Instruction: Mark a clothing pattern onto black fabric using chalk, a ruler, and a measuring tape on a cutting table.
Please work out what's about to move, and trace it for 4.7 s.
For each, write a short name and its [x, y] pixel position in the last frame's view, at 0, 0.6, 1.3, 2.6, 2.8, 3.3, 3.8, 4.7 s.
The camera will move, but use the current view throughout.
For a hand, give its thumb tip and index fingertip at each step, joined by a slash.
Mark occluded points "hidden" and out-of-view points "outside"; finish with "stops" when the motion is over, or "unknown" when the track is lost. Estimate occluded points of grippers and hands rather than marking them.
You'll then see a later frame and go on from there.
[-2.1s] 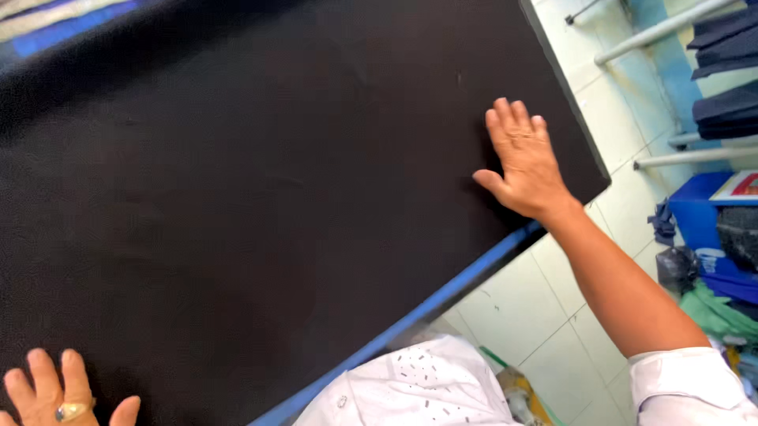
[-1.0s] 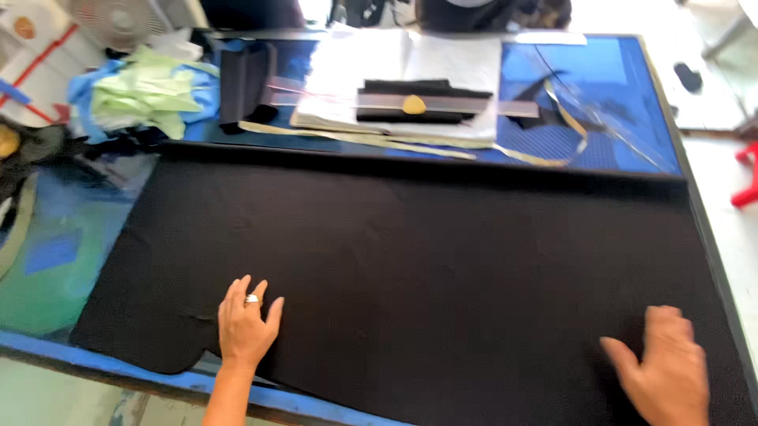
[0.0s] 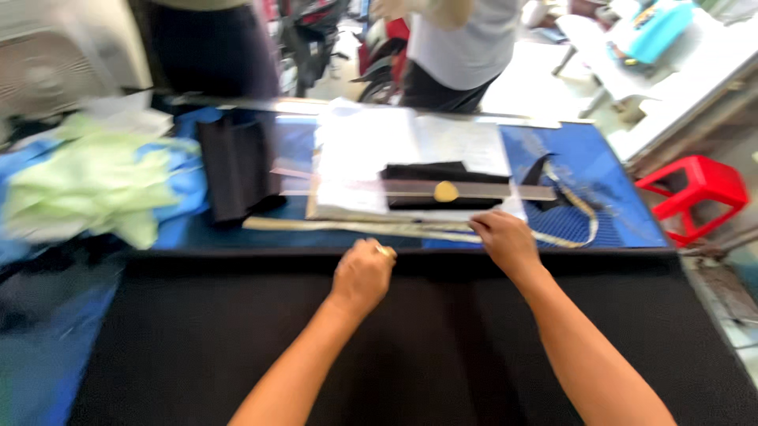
yellow tailor's chalk: [445, 192] [442, 190] [465, 284] [473, 283] stops
long grey straight ruler: [417, 189] [415, 193] [435, 287] [440, 277] stops
black chalk-marked trouser panel: [445, 186] [445, 186] [444, 187] [535, 425] [543, 423] [553, 420] [551, 422] outside
left hand: [390, 259]/[385, 262] [365, 187]/[368, 189] [434, 195]/[435, 190] outside outside outside [444, 420]/[431, 411] [320, 417]/[309, 413]
right hand: [469, 225]/[472, 222] [444, 204]/[450, 186] [466, 277]/[470, 269] outside [614, 415]/[610, 411] outside [695, 423]/outside outside

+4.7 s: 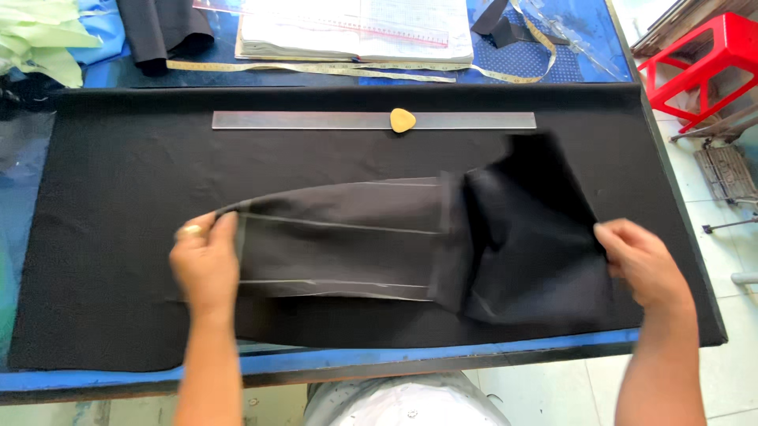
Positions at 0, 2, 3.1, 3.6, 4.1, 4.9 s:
black chalk-marked trouser panel: [438, 243] [219, 130] [153, 248] [223, 220] [265, 227] [370, 232]
left hand: [229, 219]/[222, 218] [196, 165]/[183, 158] [51, 289]/[16, 286] [193, 245]/[172, 217] [242, 241]/[223, 214] [254, 231]/[232, 214]
right hand: [594, 229]/[596, 238] [134, 114]/[149, 108] [114, 192]/[126, 180] [212, 239]/[205, 236] [303, 261]/[314, 263] [633, 216]/[640, 223]

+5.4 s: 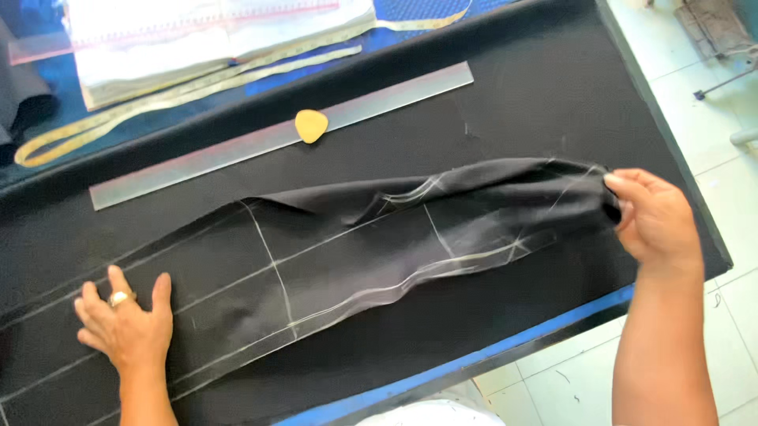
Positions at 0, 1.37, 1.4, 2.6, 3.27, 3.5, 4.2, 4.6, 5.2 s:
black chalk-marked trouser panel: [296, 266] [367, 244] [420, 254] [367, 257] [339, 274] [345, 273] [351, 275] [352, 274] [344, 279]
left hand: [166, 279]/[114, 270] [496, 177]/[490, 160] [500, 176]/[492, 160] [459, 267]/[465, 232] [382, 348]/[391, 337] [319, 347]/[328, 338] [306, 357]/[321, 346] [293, 349]/[306, 342] [446, 254]/[443, 221]
right hand: [608, 178]/[612, 176] [603, 242]/[601, 237] [611, 241]/[609, 236] [591, 236]/[595, 239] [579, 241]/[616, 251] [587, 236]/[612, 244] [588, 237]/[634, 251] [589, 239]/[643, 250] [549, 184]/[556, 180]

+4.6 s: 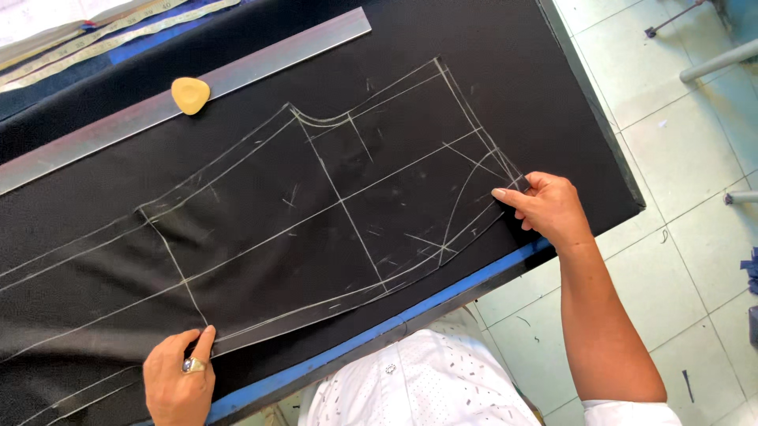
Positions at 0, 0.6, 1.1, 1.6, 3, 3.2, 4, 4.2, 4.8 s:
black chalk-marked trouser panel: [243, 254] [234, 257] [230, 265] [234, 257] [240, 258] [237, 257] [243, 252] [204, 271] [219, 268]
left hand: [199, 336]/[212, 328] [343, 223]/[333, 187] [316, 218]/[302, 186] [250, 172]/[224, 147] [342, 263]/[341, 208] [322, 239]/[318, 190] [254, 151]/[243, 147] [265, 153]/[228, 128] [290, 269]/[277, 229]
right hand: [495, 192]/[543, 199] [445, 137]/[451, 132] [481, 140]/[486, 128] [491, 171]/[504, 164] [493, 188]/[513, 165] [463, 175]/[495, 141] [353, 280]/[341, 225] [359, 281]/[348, 229] [481, 216]/[473, 215]

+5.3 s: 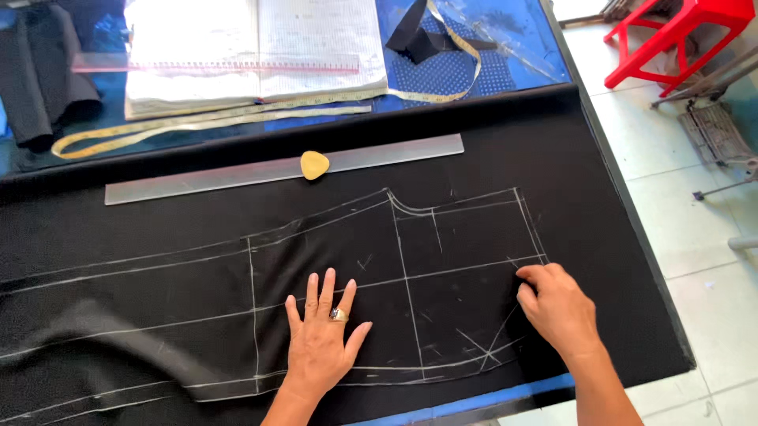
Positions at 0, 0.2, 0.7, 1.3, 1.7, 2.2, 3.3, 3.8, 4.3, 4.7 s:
pale yellow measuring tape: [272, 108] [272, 108] [272, 108] [272, 108] [280, 110] [292, 101] [315, 170] [312, 168] [311, 168] [337, 189]
left hand: [368, 324]/[352, 282] [350, 302]/[338, 277] [286, 259]/[278, 246] [493, 283]/[480, 267] [418, 253]/[414, 248] [377, 204]/[372, 195] [536, 218]/[535, 212] [529, 213]/[528, 207] [536, 214]/[532, 206] [541, 263]/[539, 256]
right hand: [531, 284]/[520, 276] [514, 279]/[509, 272] [484, 271]/[486, 251] [427, 124]/[423, 125] [359, 112]/[369, 115] [371, 95]/[364, 102] [487, 100]/[486, 100] [484, 95]/[484, 93] [484, 96]/[481, 93] [479, 99]/[477, 91]

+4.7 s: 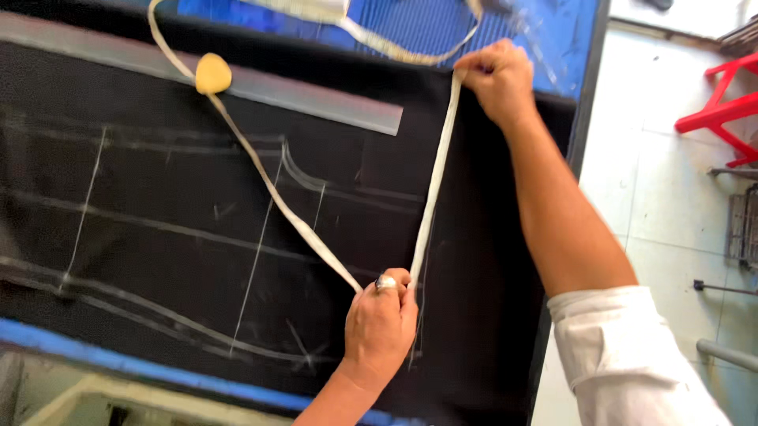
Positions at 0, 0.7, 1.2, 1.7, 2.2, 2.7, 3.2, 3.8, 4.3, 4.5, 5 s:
yellow tailor's chalk: [213, 75] [213, 75] [213, 75] [213, 75] [213, 75] [213, 75] [213, 75] [213, 75] [213, 75] [213, 75] [237, 55]
pale yellow measuring tape: [219, 106] [206, 114] [186, 109] [149, 94] [147, 74] [145, 85] [145, 76] [121, 72] outside outside outside
left hand: [411, 290]/[412, 283] [411, 307]/[417, 287] [408, 309]/[416, 288] [259, 329]/[263, 320] [281, 264]/[274, 226] [224, 251]/[223, 256] [233, 261]/[231, 258] [238, 262]/[233, 259] [157, 252]/[176, 224] [123, 271]/[143, 264] outside
right hand: [460, 67]/[461, 56] [459, 64]/[460, 56] [459, 61]/[461, 58] [326, 51]/[324, 45] [298, 30]/[299, 30] [302, 33]/[308, 32] [301, 27]/[299, 18] [283, 15]/[281, 13] [195, 184]/[191, 180] [147, 150]/[141, 142] [225, 68]/[261, 64]

